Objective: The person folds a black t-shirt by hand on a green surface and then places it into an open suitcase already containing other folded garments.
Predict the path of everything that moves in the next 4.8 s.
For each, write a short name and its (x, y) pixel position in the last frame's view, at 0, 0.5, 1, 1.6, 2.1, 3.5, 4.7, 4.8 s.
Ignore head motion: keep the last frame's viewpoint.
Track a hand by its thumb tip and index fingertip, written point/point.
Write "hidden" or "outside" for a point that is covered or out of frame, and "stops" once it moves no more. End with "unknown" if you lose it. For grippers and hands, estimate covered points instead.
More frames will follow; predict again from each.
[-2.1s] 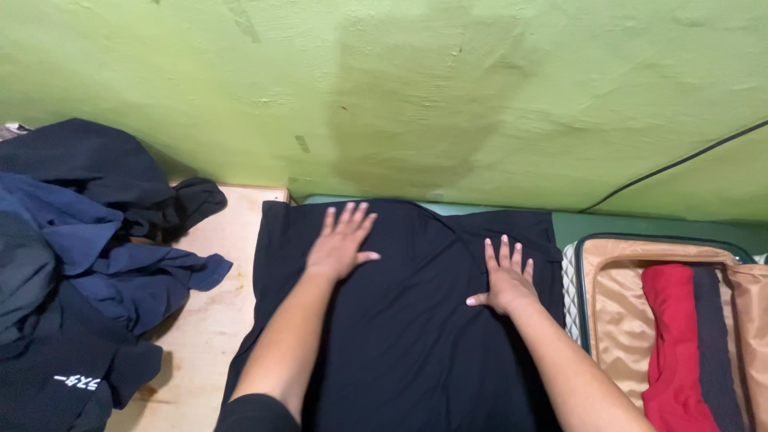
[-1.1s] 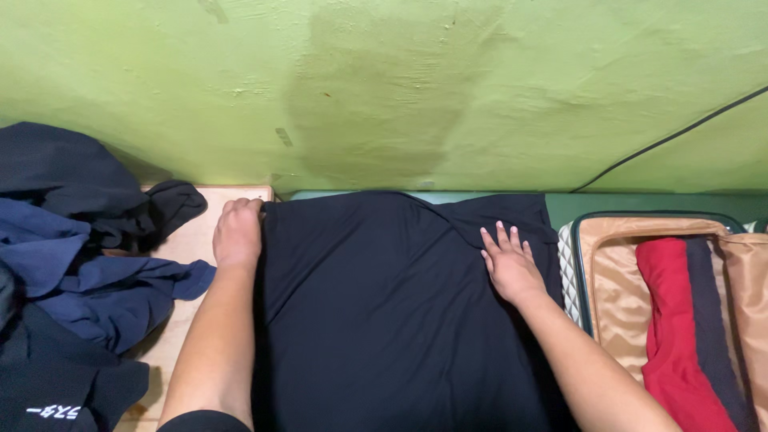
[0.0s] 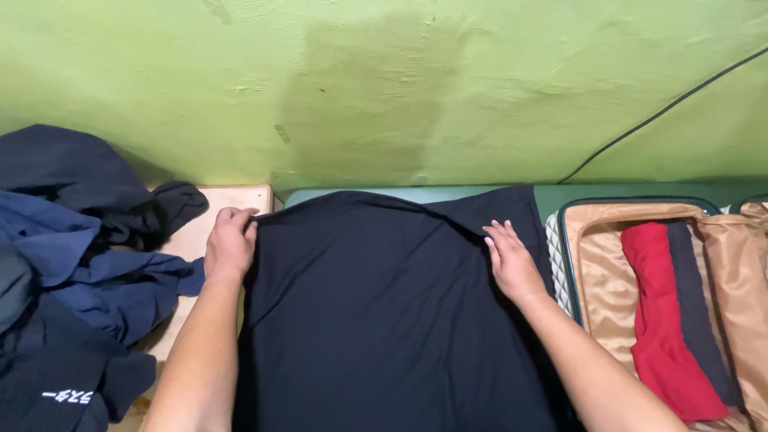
black t-shirt: (386, 322) (387, 339) (389, 349) (390, 364) (389, 373) (396, 375) (402, 361) (403, 360)
left hand: (254, 224)/(256, 213) (252, 238)/(253, 227) (254, 261)/(253, 249) (255, 282)/(257, 269) (255, 308)/(256, 292) (261, 320)/(251, 306) (256, 287)/(251, 256) (257, 288)/(250, 255)
right hand: (489, 241)/(487, 227) (494, 265)/(493, 249) (497, 290)/(495, 273) (502, 314)/(499, 296) (495, 338)/(492, 318) (487, 354)/(485, 328) (328, 317)/(329, 282) (330, 319)/(333, 283)

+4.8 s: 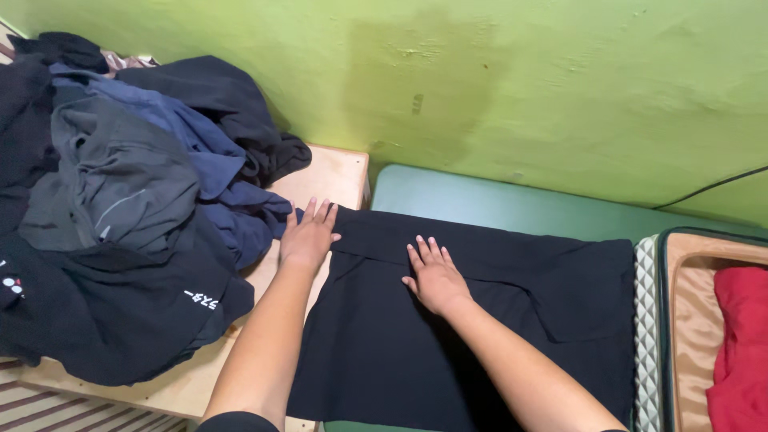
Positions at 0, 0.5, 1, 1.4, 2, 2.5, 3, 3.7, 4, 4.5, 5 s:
black t-shirt: (470, 330) (472, 332) (463, 331) (463, 331) (460, 338) (485, 351) (497, 352) (496, 354) (495, 357) (481, 343) (480, 351)
left hand: (337, 237)/(334, 205) (335, 235)/(337, 203) (407, 270)/(406, 238) (415, 279)/(419, 250) (411, 286)/(417, 249) (513, 312)/(523, 273) (554, 320)/(565, 279) (554, 328)/(569, 280) (550, 326)/(566, 280) (550, 336)/(560, 306) (557, 383)/(568, 347)
right hand: (405, 278)/(411, 245) (415, 283)/(422, 244) (465, 293)/(474, 258) (479, 302)/(488, 268) (496, 315)/(503, 281) (556, 336)/(568, 301) (585, 344)/(601, 313) (582, 356)/(591, 324) (580, 356)/(590, 325) (583, 368)/(595, 332) (589, 395)/(604, 360)

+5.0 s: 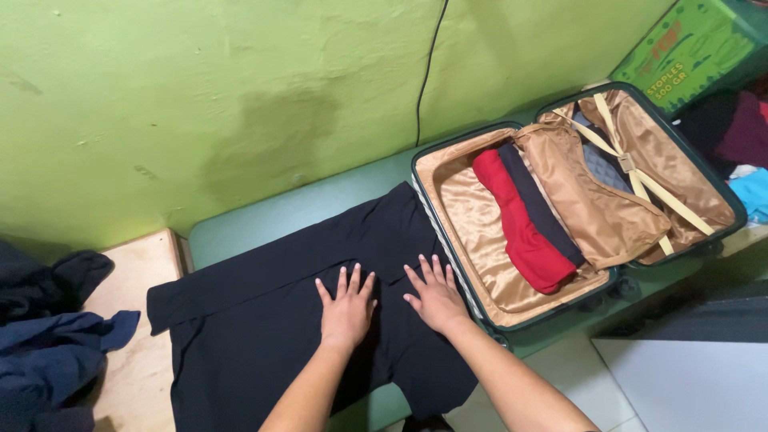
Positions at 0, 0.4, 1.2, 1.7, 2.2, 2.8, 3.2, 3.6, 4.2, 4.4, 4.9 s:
black t-shirt: (310, 316) (317, 318) (308, 329) (306, 323) (305, 330) (308, 328) (307, 329) (304, 331) stops
left hand: (373, 303)/(371, 273) (372, 335)/(368, 301) (357, 388)/(356, 350) (348, 403)/(354, 366) (347, 407)/(355, 370) (347, 401)/(353, 374) (340, 398)/(348, 383) (387, 410)/(399, 396) (404, 404)/(407, 362) (410, 391)/(399, 361) (390, 354)/(386, 346)
right hand: (407, 297)/(406, 266) (414, 324)/(417, 292) (417, 377)/(422, 343) (413, 416)/(419, 359) (455, 397)/(420, 363) (455, 394)/(429, 367) (455, 378)/(438, 363) (436, 363)/(435, 350) (433, 358)/(435, 344) (446, 349)/(434, 335) (444, 313)/(437, 301)

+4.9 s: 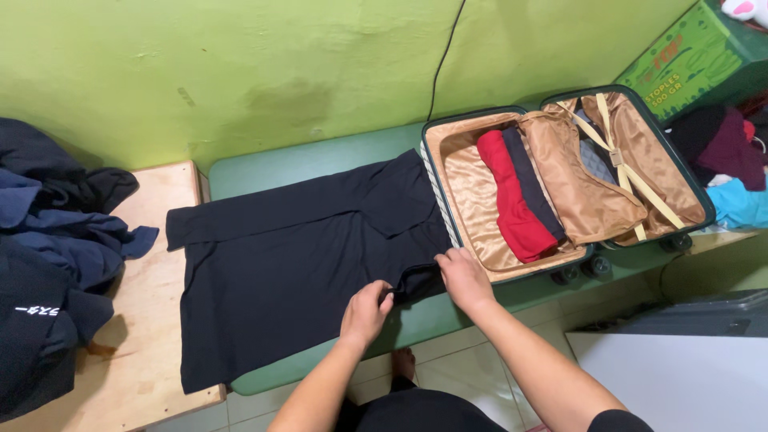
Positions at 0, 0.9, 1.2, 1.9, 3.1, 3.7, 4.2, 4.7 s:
black t-shirt: (312, 264) (306, 258) (308, 259) (300, 244) stops
left hand: (390, 296)/(387, 290) (372, 248)/(370, 246) (367, 235)/(366, 235) (357, 216)/(355, 216) (358, 253)/(355, 228) (339, 292)/(333, 273) (322, 307)/(317, 292) (301, 320)/(300, 306)
right hand: (442, 267)/(437, 257) (429, 236)/(425, 221) (425, 227)/(420, 212) (411, 210)/(407, 196) (394, 243)/(394, 212) (364, 275)/(352, 248) (346, 290)/(333, 266) (342, 295)/(332, 272)

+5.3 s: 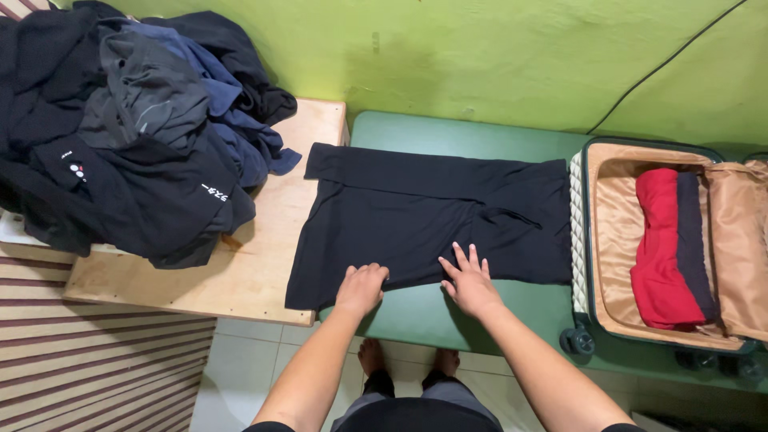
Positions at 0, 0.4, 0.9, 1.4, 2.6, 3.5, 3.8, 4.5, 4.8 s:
black t-shirt: (426, 221) (430, 220) (429, 219) (427, 217) (432, 214) (433, 209) (432, 206) (434, 201) (434, 199)
left hand: (377, 290)/(383, 279) (363, 287)/(369, 281) (332, 298)/(333, 287) (318, 290)/(319, 282) (305, 279)/(304, 270) (290, 252)/(295, 246) (290, 238)/(295, 234) (296, 211)/(302, 206) (298, 203)/(306, 199)
right hand: (444, 285)/(441, 259) (447, 285)/(444, 258) (447, 281)/(445, 255) (442, 275)/(438, 256) (425, 270)/(430, 265) (431, 256)/(436, 252) (435, 249)/(445, 247) (439, 236)/(456, 237) (440, 230)/(458, 230)

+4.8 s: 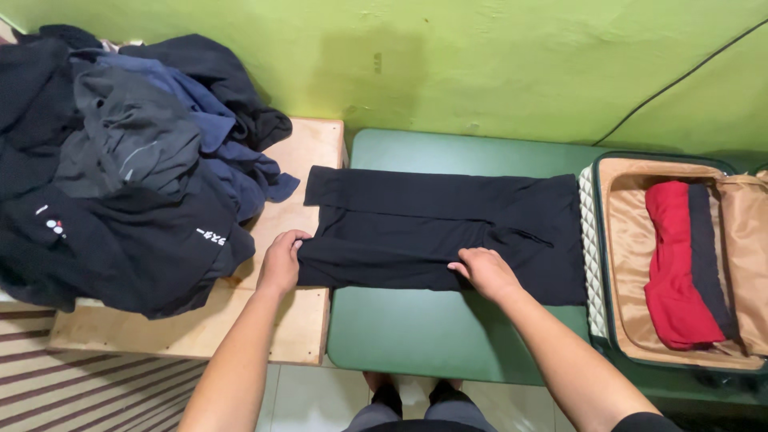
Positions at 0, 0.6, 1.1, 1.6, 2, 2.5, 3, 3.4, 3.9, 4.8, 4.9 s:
black t-shirt: (442, 233) (440, 225) (444, 226) (442, 229) (446, 229) (444, 231) (442, 240) (443, 257) (440, 266) stops
left hand: (297, 241)/(306, 237) (304, 225)/(312, 221) (315, 239)/(323, 218) (368, 287)/(371, 265) (343, 288)/(360, 271) (336, 287)/(350, 271) (325, 295)/(340, 279) (318, 312)/(333, 295) (316, 326)/(333, 305) (449, 316)/(453, 289) (464, 320)/(470, 287)
right hand: (450, 265)/(468, 264) (450, 249)/(463, 246) (454, 250)/(455, 234) (461, 283)/(464, 255) (504, 304)/(496, 276) (529, 307)/(507, 281) (526, 313)/(502, 289) (526, 329)/(500, 305) (524, 340)/(500, 316) (527, 305)/(523, 281) (529, 302)/(524, 277)

